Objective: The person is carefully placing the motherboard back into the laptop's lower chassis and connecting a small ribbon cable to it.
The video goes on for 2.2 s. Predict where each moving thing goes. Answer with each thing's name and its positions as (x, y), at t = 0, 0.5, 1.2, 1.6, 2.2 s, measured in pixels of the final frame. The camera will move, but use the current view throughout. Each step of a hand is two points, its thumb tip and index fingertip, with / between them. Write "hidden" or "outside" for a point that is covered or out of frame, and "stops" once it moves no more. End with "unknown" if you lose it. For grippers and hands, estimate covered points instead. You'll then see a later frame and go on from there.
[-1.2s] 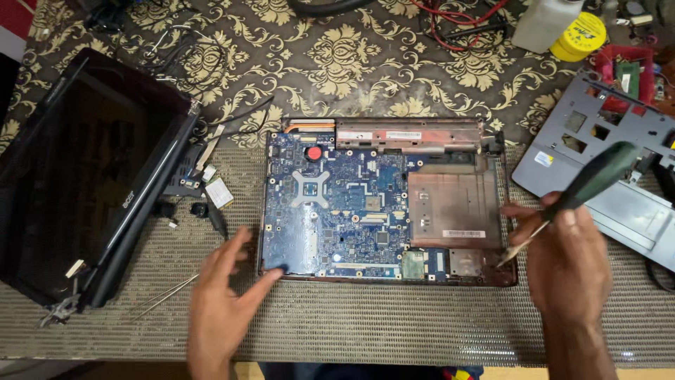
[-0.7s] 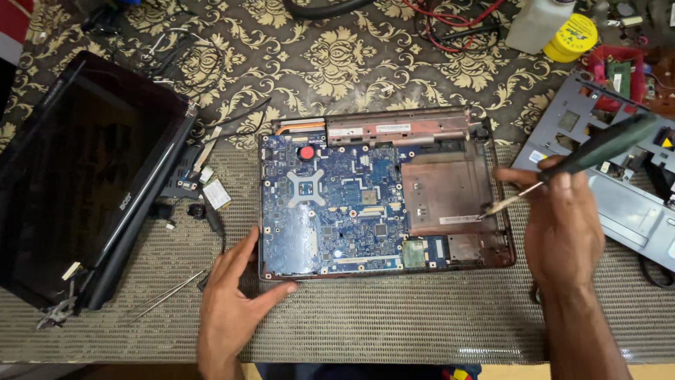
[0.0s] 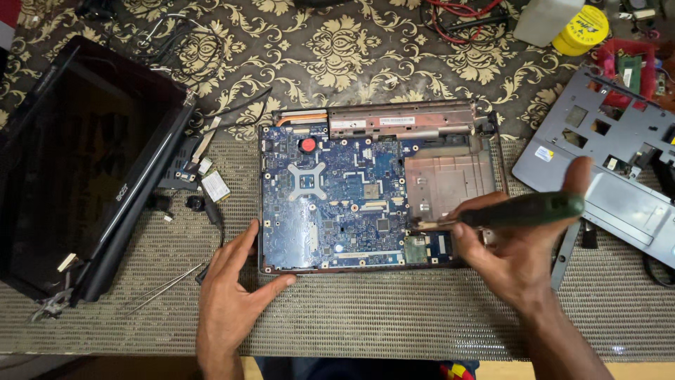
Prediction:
green-handled screwdriver: (501, 213) (482, 208) (484, 213) (482, 210) (455, 235)
right hand: (459, 223)/(592, 172) (441, 229)/(502, 173) (444, 229)/(508, 181) (442, 227)/(502, 176) (415, 243)/(425, 225)

